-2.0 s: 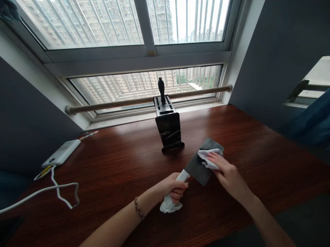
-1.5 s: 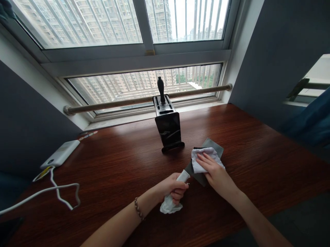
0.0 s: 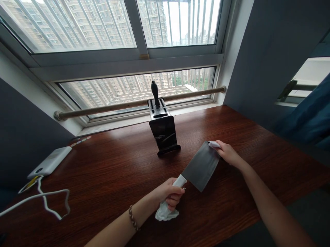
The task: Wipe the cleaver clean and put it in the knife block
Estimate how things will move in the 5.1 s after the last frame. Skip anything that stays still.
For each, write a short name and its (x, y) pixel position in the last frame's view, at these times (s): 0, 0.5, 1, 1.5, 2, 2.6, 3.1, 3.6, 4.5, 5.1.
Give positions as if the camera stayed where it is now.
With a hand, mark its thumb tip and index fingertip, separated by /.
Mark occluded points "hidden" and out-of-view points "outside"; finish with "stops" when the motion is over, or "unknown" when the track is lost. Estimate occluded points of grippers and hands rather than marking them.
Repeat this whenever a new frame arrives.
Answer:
cleaver with white-wrapped handle: (195, 172) (195, 170) (194, 168) (192, 165) (188, 163) (189, 157) (189, 159) (188, 161) (201, 172) (197, 165)
white and black cloth: (214, 145) (218, 146) (218, 151) (206, 184) (201, 179) (196, 174) (202, 176) (210, 179) (238, 161) (233, 182)
left hand: (185, 192)/(181, 187) (185, 191)/(181, 187) (187, 191)/(183, 186) (186, 187)/(181, 184) (183, 183)/(179, 182) (183, 182)/(178, 184) (183, 182)/(180, 183) (182, 181)/(176, 184) (187, 196)/(182, 192) (173, 177)/(176, 179)
right hand: (214, 147)/(212, 147) (213, 142)/(213, 143) (214, 143)/(217, 145) (202, 171)/(204, 169) unknown

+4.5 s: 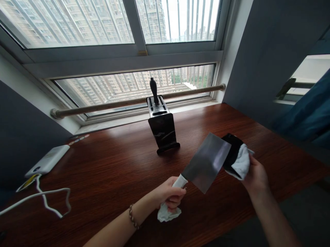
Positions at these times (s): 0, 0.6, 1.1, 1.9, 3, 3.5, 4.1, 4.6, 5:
cleaver with white-wrapped handle: (200, 169) (196, 162) (195, 162) (195, 167) (200, 172) (192, 172) (179, 171) (122, 157) (83, 72)
white and black cloth: (237, 158) (231, 178) (250, 159) (217, 168) (233, 185) (224, 189) (212, 193) (197, 190) (214, 178)
left hand: (187, 193)/(181, 188) (173, 174)/(176, 176) (173, 174)/(176, 176) (175, 176)/(177, 179) (175, 178)/(178, 177) (181, 187)/(183, 182) (151, 172)/(158, 166) (24, 135)/(30, 159) (7, 49)/(0, 67)
right hand: (243, 154)/(237, 145) (236, 160)/(231, 158) (250, 160)/(250, 151) (218, 174)/(205, 170) (231, 169)/(228, 168) unknown

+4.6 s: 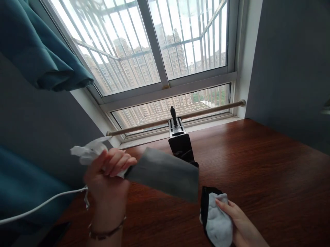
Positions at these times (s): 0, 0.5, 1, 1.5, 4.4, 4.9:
cleaver with white-wrapped handle: (150, 170) (133, 113) (147, 114) (157, 104) (170, 117) (170, 117)
white and black cloth: (216, 217) (239, 208) (239, 209) (239, 208) (182, 197) (181, 211)
left hand: (106, 152)/(105, 166) (106, 109)/(102, 117) (133, 109)/(127, 117) (151, 85)/(145, 90) (168, 180)/(171, 182) (160, 178)/(167, 177)
right hand: (216, 200)/(212, 200) (238, 193)/(235, 191) (238, 195)/(235, 194) (238, 195)/(235, 194) (199, 198)/(197, 192) outside/(185, 240)

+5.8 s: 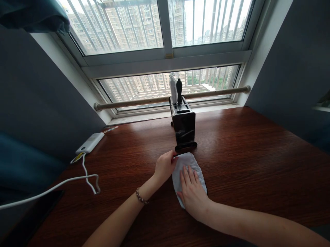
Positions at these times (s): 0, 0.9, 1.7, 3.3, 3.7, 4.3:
cleaver with white-wrapped handle: (174, 93) (174, 93) (174, 93) (174, 93) (174, 93) (199, 88)
white and black cloth: (189, 178) (190, 172) (238, 175) (301, 190) stops
black knife block: (184, 126) (184, 126) (184, 126) (184, 126) (183, 128) (205, 120)
left hand: (177, 157)/(175, 156) (169, 151)/(168, 149) (176, 160)/(177, 159) (210, 197)/(219, 187) (185, 153)/(174, 140) (190, 163)/(187, 144)
right hand: (177, 190)/(180, 170) (175, 178)/(182, 158) (223, 181)/(220, 165) (201, 177)/(191, 170) (187, 139)/(201, 125) (203, 124)/(222, 114)

